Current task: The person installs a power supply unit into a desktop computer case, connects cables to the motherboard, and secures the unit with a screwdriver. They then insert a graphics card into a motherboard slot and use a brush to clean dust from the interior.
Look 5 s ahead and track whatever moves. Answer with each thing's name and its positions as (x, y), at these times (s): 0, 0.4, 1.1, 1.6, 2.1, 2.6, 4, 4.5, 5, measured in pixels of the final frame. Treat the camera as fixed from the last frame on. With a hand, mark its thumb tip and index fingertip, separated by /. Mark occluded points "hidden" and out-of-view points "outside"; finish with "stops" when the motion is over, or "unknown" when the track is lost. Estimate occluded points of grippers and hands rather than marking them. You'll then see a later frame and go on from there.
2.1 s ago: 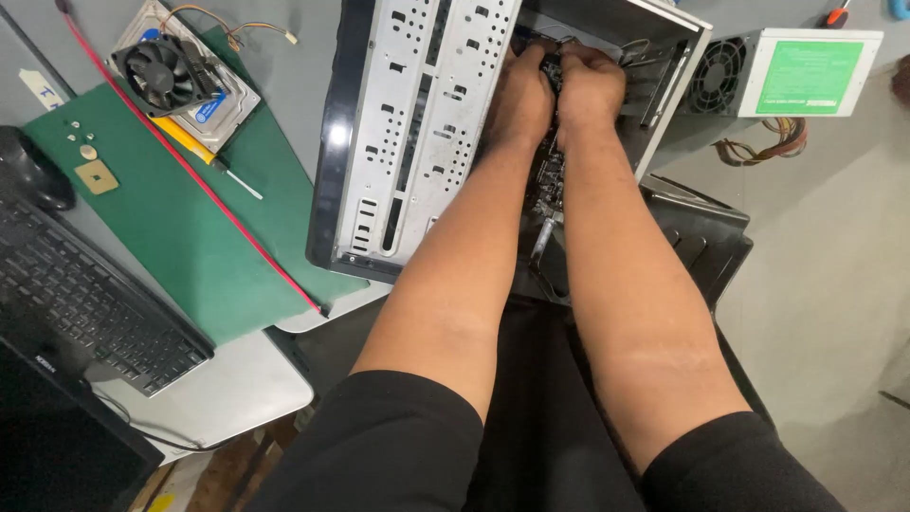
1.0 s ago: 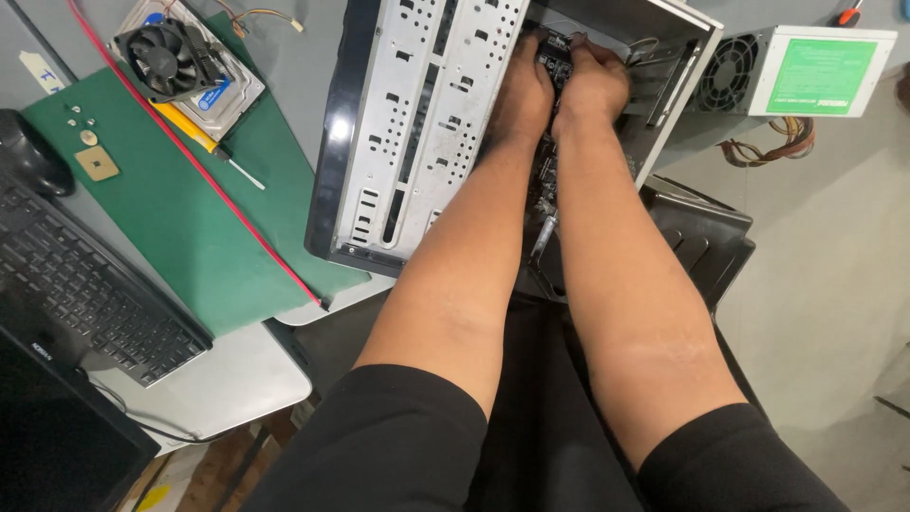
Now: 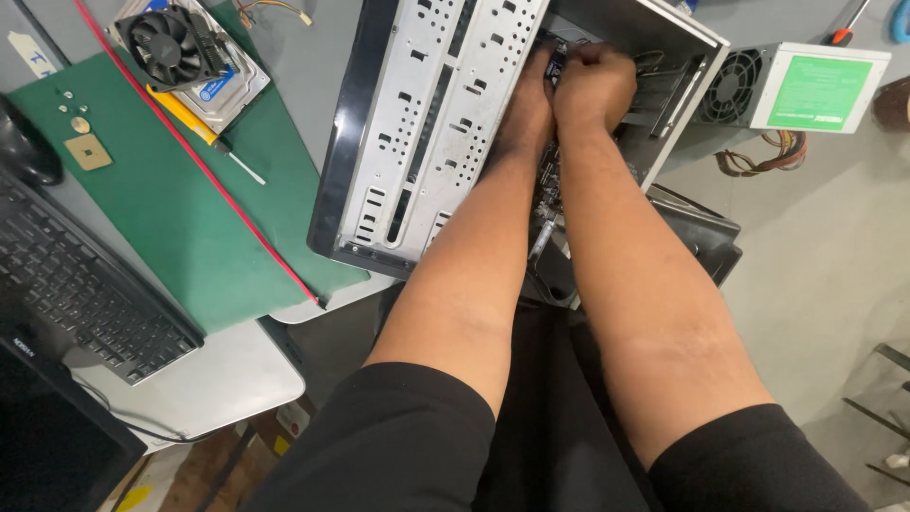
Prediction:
left hand: (540, 42)/(560, 36) (554, 38)/(564, 48) (553, 72)/(552, 39) (651, 66)/(642, 64) (630, 56)/(627, 60) (594, 36)/(600, 30) (558, 80)/(563, 76) (520, 204)/(539, 198) (416, 166)/(435, 158)
right hand: (580, 56)/(568, 56) (574, 67)/(567, 66) (577, 85)/(560, 80) (689, 203)/(681, 198) (674, 208)/(661, 205) (711, 151)/(694, 139) (575, 73)/(567, 73) (585, 40)/(585, 43) (573, 39)/(571, 38)

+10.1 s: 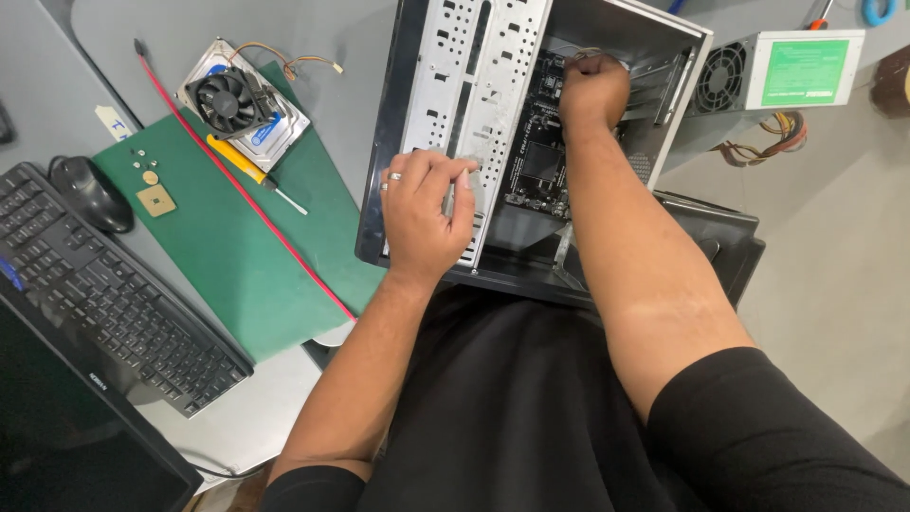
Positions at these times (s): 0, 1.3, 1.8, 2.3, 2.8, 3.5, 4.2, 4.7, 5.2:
open desktop computer case: (529, 131) (505, 112) (488, 121) stops
power supply with green label: (779, 73) (779, 73) (764, 77) (870, 55) (774, 154) (589, 210) (572, 190) (513, 181) (504, 177)
left hand: (459, 176)/(475, 169) (435, 230)/(382, 238) (443, 234)/(367, 199) (472, 249)/(446, 232) (738, 343)/(661, 217) (568, 382)/(457, 349) (504, 288)/(474, 297) (507, 303)/(497, 289) (503, 264)/(472, 242)
right hand: (576, 70)/(568, 72) (684, 102)/(722, 64) (766, 146)/(820, 29) outside outside (748, 86)/(595, 147) (617, 125)/(559, 157) (497, 154)/(509, 149) (487, 155)/(500, 155)

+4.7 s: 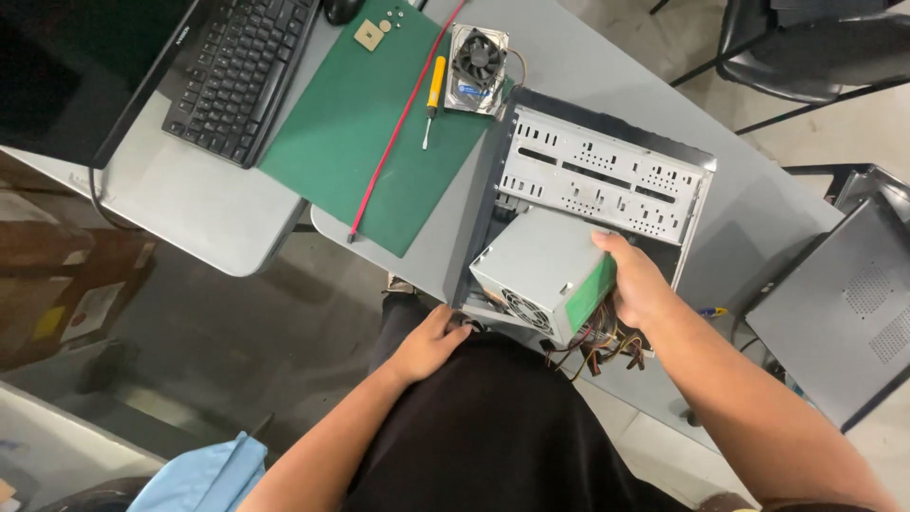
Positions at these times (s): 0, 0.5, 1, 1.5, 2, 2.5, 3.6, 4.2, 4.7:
power supply with green label: (546, 273) (540, 268) (520, 258) (507, 254) (493, 268) (505, 279) (528, 268) (509, 271) (506, 270)
left hand: (469, 325)/(463, 316) (483, 308)/(475, 279) (476, 309)/(479, 297) (470, 305)/(472, 317) (490, 342)/(490, 336) (486, 337)/(531, 264) (490, 313)/(549, 254) (476, 319)/(532, 257) (478, 317)/(531, 259)
right hand: (590, 235)/(584, 246) (579, 231)/(574, 245) (548, 227)/(545, 228) (540, 224)/(535, 220) (525, 228)/(514, 215) (528, 229)/(531, 222) (570, 310)/(607, 288) (593, 272)/(601, 263) (558, 245)/(555, 266)

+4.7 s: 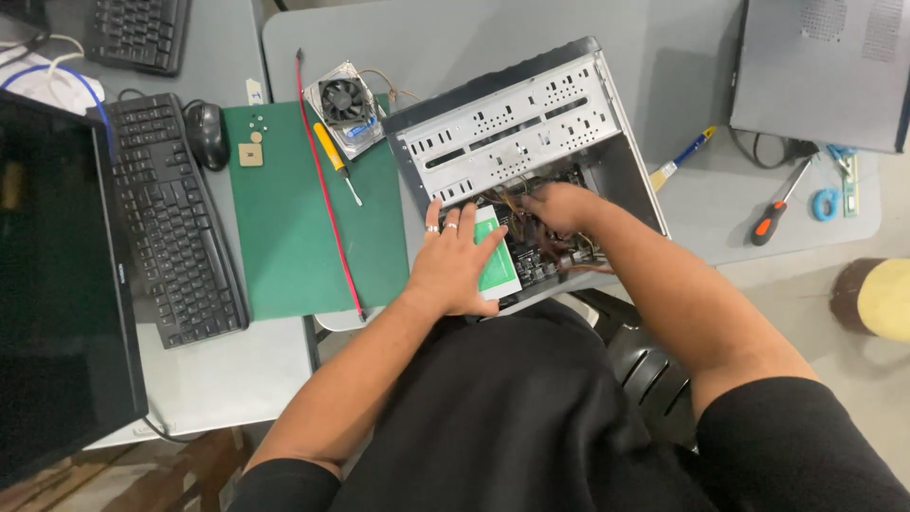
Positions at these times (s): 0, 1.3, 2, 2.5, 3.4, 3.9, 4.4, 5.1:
right hand: (521, 194)/(534, 210) (512, 200)/(511, 215) (501, 188)/(505, 197) (492, 186)/(498, 189) (479, 186)/(494, 182) (501, 173)/(514, 172) (527, 173)/(531, 166) (518, 207)/(536, 214)

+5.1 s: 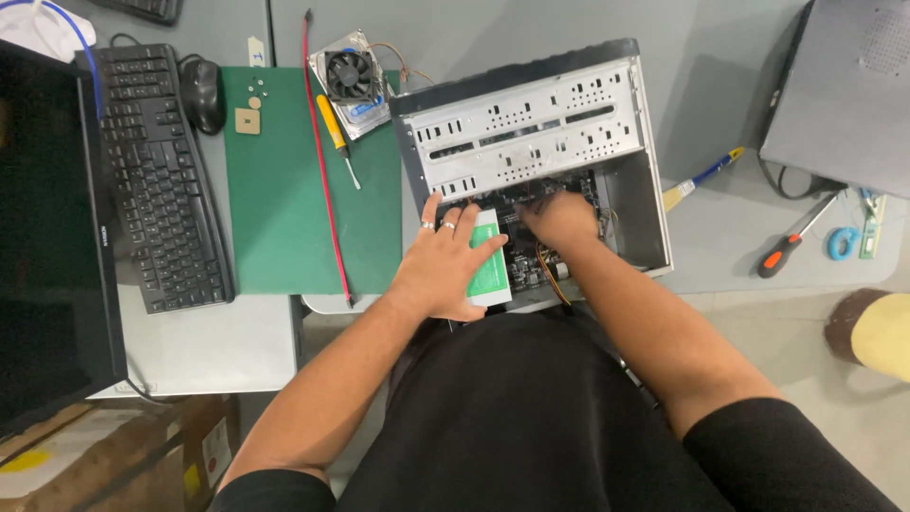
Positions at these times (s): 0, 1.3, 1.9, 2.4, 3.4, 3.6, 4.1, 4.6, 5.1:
right hand: (522, 214)/(540, 223) (569, 181)/(563, 195) (573, 165)/(571, 179) (545, 224)/(570, 236) (599, 208)/(601, 224) (603, 193)/(607, 201) (612, 200)/(604, 218) (600, 192)/(624, 167) (531, 210)/(552, 196)

